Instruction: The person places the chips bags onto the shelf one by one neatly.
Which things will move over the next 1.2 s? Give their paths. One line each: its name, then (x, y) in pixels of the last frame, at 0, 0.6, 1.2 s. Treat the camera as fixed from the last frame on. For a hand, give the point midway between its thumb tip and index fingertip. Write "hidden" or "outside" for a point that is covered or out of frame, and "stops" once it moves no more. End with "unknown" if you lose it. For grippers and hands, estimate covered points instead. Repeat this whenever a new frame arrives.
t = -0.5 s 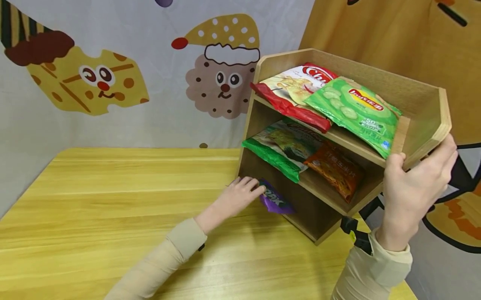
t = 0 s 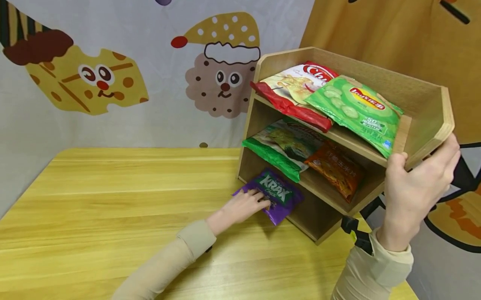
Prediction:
purple chips bag: (269, 196) (272, 188) (275, 186)
left hand: (265, 206) (272, 199) (271, 199)

